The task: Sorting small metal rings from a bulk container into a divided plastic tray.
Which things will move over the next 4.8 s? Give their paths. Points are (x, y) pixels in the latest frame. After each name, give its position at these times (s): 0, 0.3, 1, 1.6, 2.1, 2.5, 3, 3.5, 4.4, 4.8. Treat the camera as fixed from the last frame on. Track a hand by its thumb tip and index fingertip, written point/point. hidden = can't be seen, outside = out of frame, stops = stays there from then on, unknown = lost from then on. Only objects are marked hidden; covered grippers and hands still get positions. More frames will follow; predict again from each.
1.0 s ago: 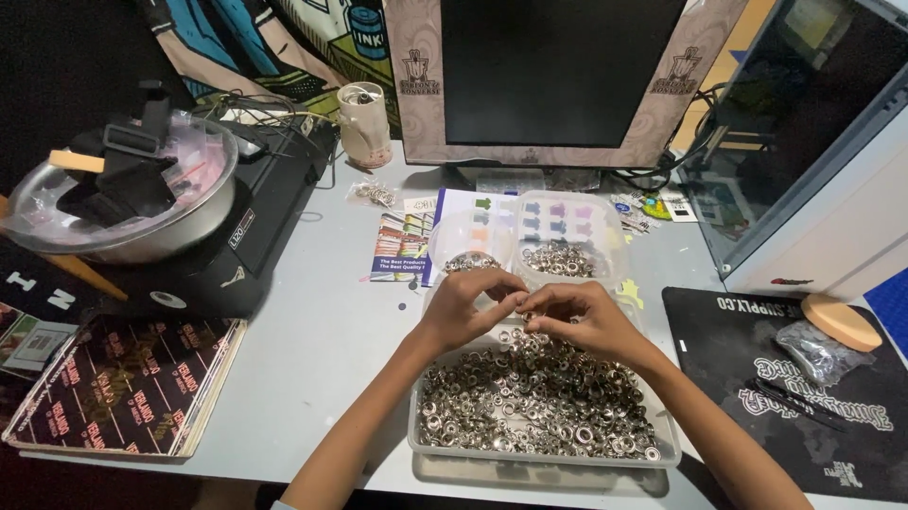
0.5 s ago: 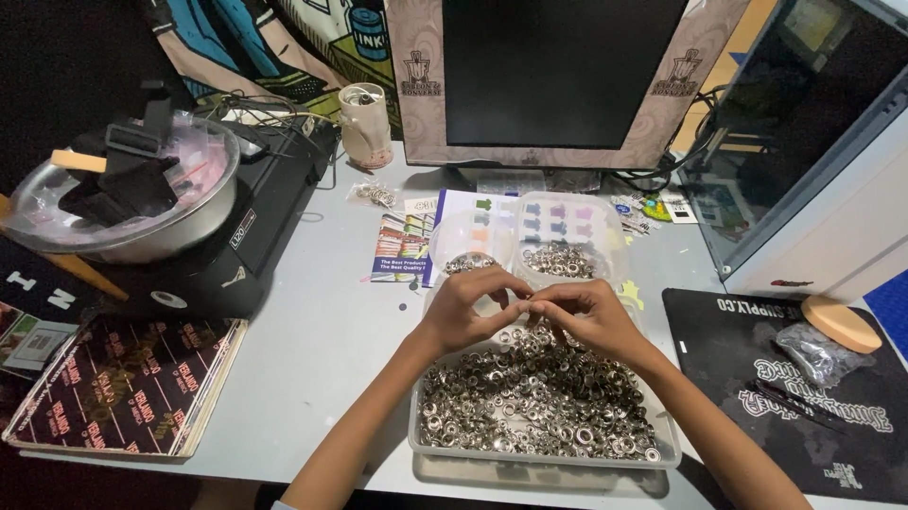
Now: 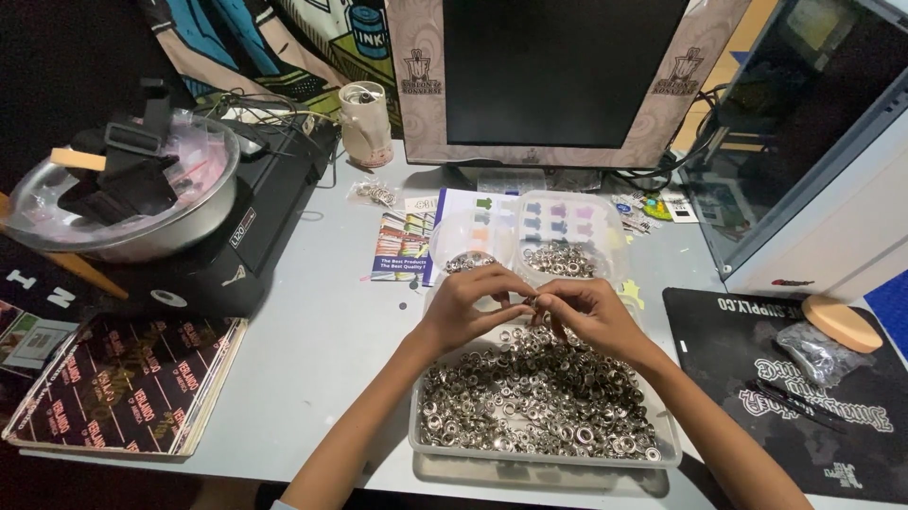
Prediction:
small silver metal ring: hidden hidden hidden hidden (521, 378) (528, 297) (525, 297) hidden hidden hidden
small silver metal ring: hidden hidden hidden hidden hidden hidden hidden (528, 403) (523, 335) (527, 319)
left hand: (527, 309)/(532, 294) (524, 301)/(529, 292) (524, 304)/(529, 297) (523, 302)/(527, 294) (522, 297)/(528, 291) (526, 299)/(531, 287) (520, 301)/(527, 292) (477, 253)/(476, 240) (506, 281)/(512, 276) (514, 287)/(520, 281)
right hand: (538, 298)/(521, 304) (540, 292)/(525, 298) (545, 297)/(541, 289) (529, 324)/(525, 317) (516, 383)/(511, 376) (533, 305)/(526, 293) (536, 308)/(529, 294) (529, 419)/(520, 390) (523, 341)/(518, 334) (528, 321)/(524, 313)

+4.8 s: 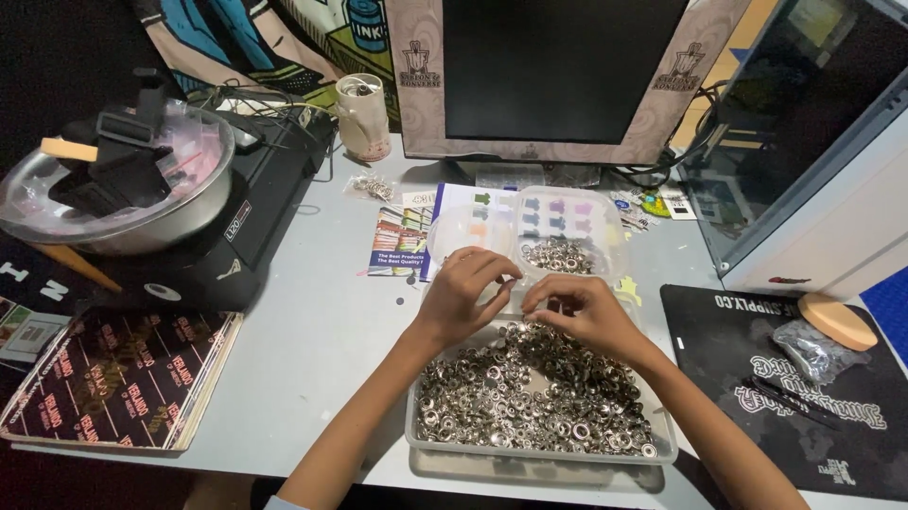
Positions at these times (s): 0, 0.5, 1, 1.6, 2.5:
small silver metal ring: hidden hidden hidden (529, 369) (530, 300)
left hand: (514, 283)/(519, 277) (527, 302)/(529, 291) (473, 246)/(470, 236) (500, 265)/(503, 251) (526, 301)/(529, 296)
right hand: (527, 317)/(523, 308) (539, 305)/(530, 291) (526, 351)/(513, 343) (532, 372)/(519, 364) (531, 307)/(529, 303)

